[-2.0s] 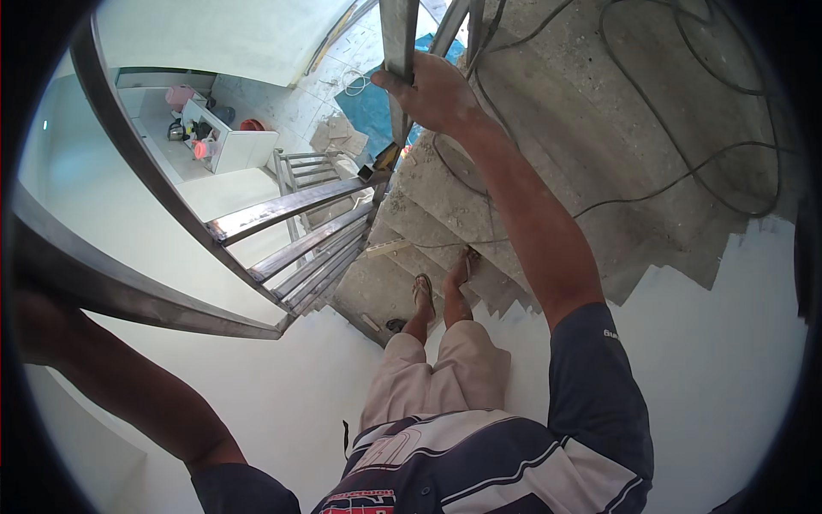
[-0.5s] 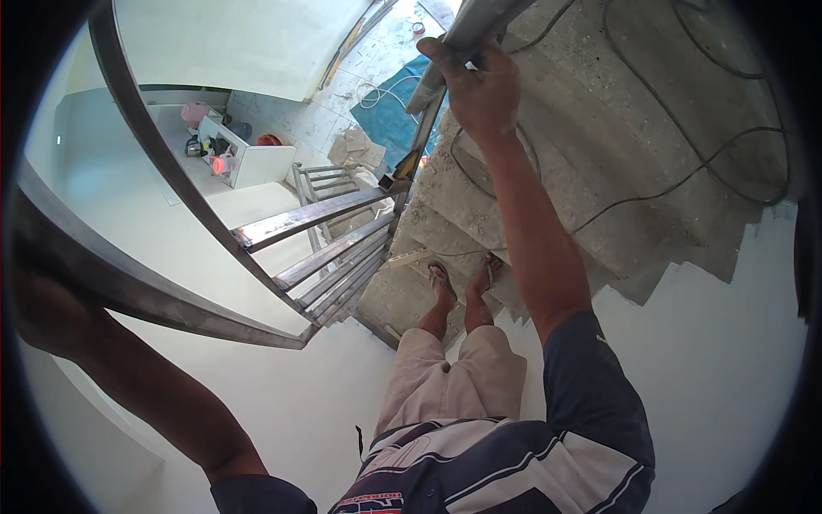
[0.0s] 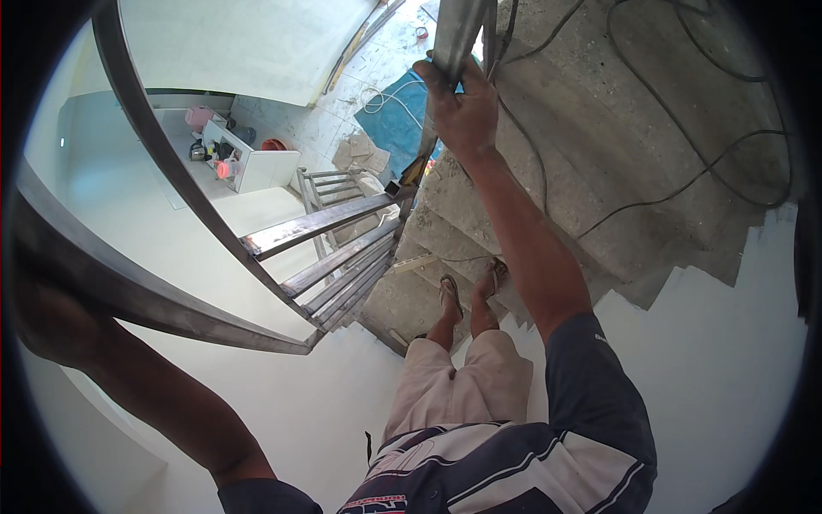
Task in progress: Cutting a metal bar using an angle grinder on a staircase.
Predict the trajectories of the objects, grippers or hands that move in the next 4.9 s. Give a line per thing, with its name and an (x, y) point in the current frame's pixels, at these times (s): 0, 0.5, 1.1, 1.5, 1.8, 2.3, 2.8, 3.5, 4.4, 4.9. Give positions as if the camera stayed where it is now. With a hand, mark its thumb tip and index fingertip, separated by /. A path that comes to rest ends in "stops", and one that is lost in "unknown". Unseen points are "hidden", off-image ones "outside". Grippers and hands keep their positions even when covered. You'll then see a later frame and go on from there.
square steel tube bar: (452, 45) (402, 38) (297, 129) (293, 124) (297, 128) (304, 134) stops
right hand: (416, 68)/(437, 74) (385, 79)/(402, 75) (340, 142)/(337, 119) (340, 140)/(342, 118) (343, 145)/(353, 122) (349, 151)/(355, 132) (350, 148)/(357, 131) (350, 148)/(357, 132) (353, 152)/(368, 138) (362, 152)/(368, 137)

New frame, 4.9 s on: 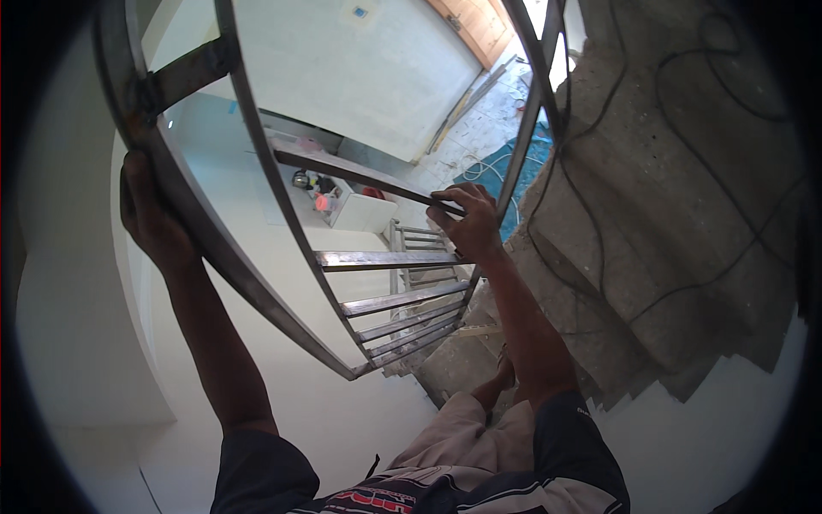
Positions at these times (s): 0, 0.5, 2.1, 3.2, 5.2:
square steel tube bar: (388, 186) (390, 186) (387, 182) (421, 213) (410, 181)
left hand: (130, 161)/(151, 140) (133, 161)/(153, 141) (135, 159)/(154, 138) outside/(244, 512) (286, 195)/(255, 183)
right hand: (432, 212)/(438, 200) (433, 230)/(438, 200) (440, 231)/(442, 196) (345, 149)/(361, 136) (416, 180)/(388, 157)

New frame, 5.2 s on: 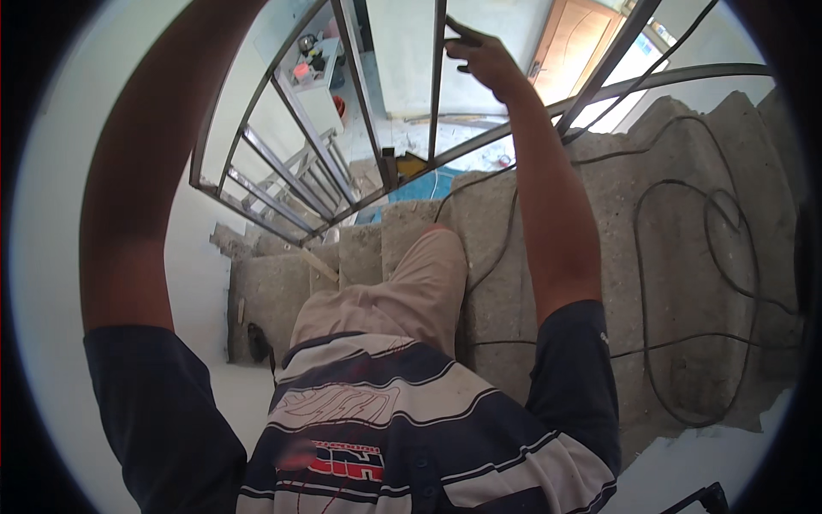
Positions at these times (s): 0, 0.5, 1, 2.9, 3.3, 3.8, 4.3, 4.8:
square steel tube bar: (439, 45) (444, 90) (439, 74) (435, 44) (556, 53) (577, 58) (484, 53) (509, 71)
right hand: (446, 46)/(446, 20) (453, 69)/(449, 45) (449, 75)/(442, 56) (415, 85)/(426, 89) (519, 51)/(510, 65) (652, 20)/(642, 31) (608, 40)/(587, 41) (606, 51)/(582, 54)

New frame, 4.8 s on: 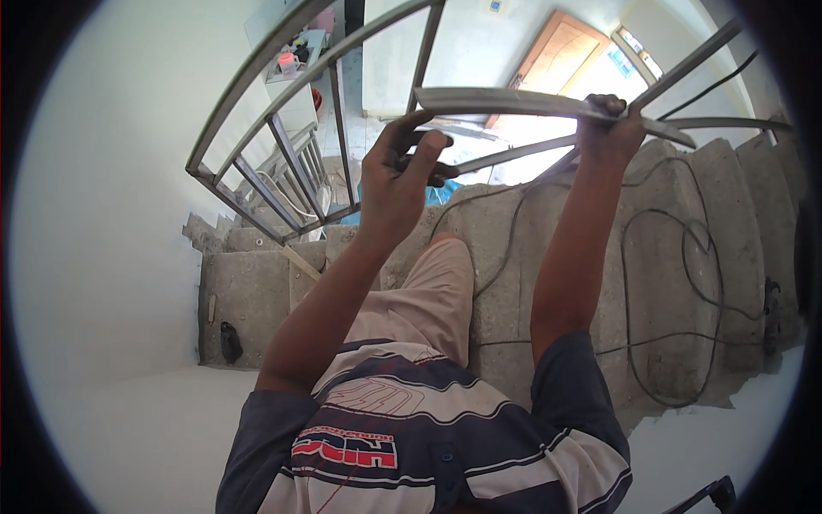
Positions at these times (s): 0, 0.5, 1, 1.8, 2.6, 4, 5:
square steel tube bar: (555, 105) (593, 109) (479, 123) (545, 102) (491, 128) (480, 55) (476, 57)
left hand: (440, 139)/(430, 118) (460, 288)/(456, 272) (419, 95)/(443, 86) outside (282, 322)/(280, 331) (282, 313)/(281, 321) (294, 303)/(286, 312)
right hand: (637, 107)/(622, 108) (651, 93)/(636, 92) (518, 111)/(490, 108) (501, 93)/(497, 93) (511, 78)/(499, 93) (466, 68)/(465, 85) (465, 70)/(462, 81)

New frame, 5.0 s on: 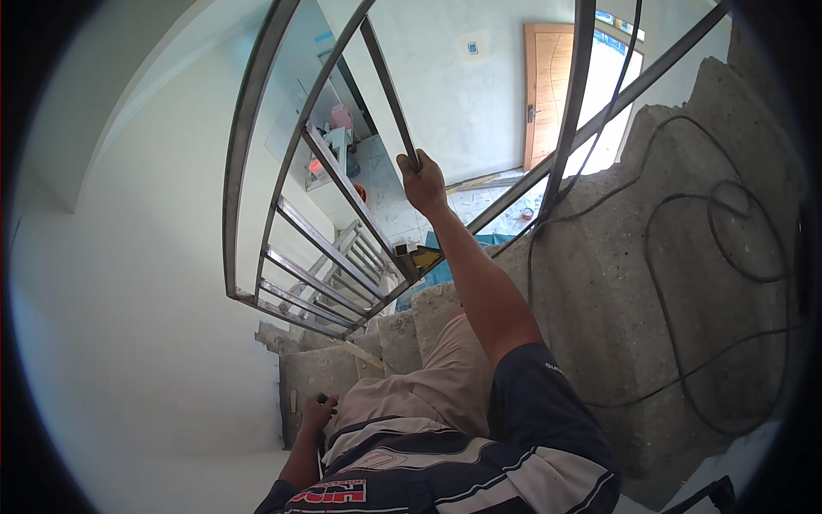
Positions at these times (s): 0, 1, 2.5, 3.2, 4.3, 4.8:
square steel tube bar: (406, 139) (641, 292) hidden hidden hidden hidden
left hand: (336, 397)/(333, 404) (85, 308)/(70, 264) unknown
right hand: (399, 158)/(407, 167) (603, 267)/(588, 290) (712, 373)/(688, 369) unknown

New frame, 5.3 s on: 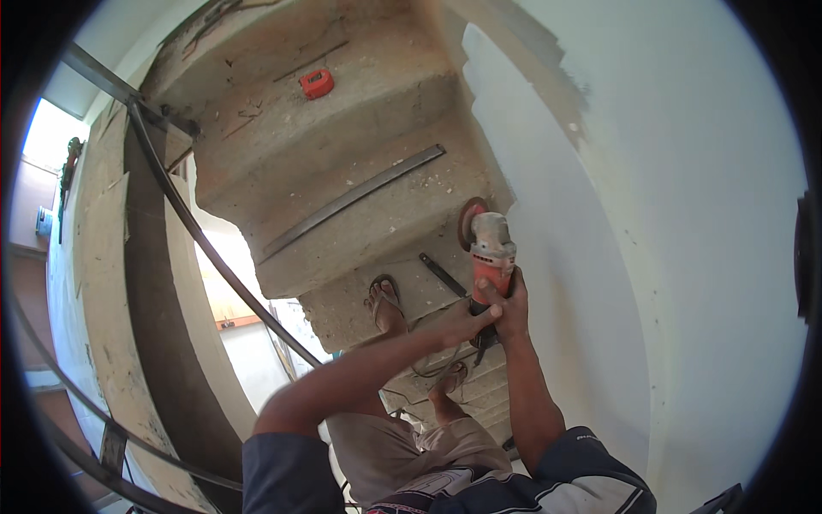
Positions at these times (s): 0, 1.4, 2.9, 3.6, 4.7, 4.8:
square steel tube bar: (351, 197) (351, 197) (359, 205) (390, 230) stops
red and black angle grinder: (489, 267) (499, 304) (504, 278) (483, 276) (475, 275) (473, 275)
left hand: (502, 308)/(492, 315) (502, 338)/(501, 346) (385, 202)/(377, 186) (402, 233)/(396, 225) stops
right hand: (485, 281)/(493, 268) (523, 293)/(508, 290) (495, 289)/(498, 278) (474, 275)/(478, 274) (462, 275)/(468, 273) (461, 275)/(465, 272)

